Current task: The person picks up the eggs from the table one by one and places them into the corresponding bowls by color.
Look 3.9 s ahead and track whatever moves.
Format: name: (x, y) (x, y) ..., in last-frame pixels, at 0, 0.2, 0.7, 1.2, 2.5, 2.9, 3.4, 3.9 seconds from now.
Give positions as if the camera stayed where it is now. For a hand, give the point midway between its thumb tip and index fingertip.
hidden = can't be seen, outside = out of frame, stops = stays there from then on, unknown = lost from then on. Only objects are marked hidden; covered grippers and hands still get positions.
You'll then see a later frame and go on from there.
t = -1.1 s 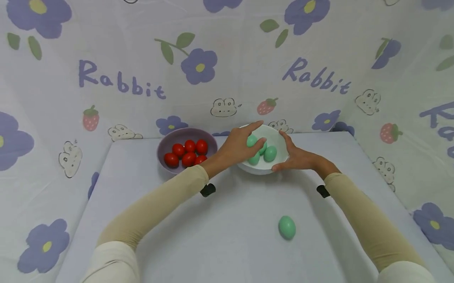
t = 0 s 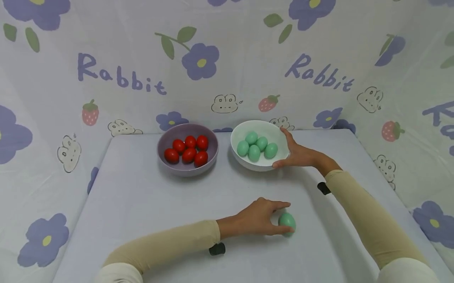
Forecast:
mint green egg: (287, 224) (287, 223) (286, 223) (283, 207) (269, 149) (269, 151) (266, 155) (265, 155)
left hand: (289, 210) (290, 216) (289, 216) (285, 202) (271, 146) (271, 152) (269, 158) (267, 157)

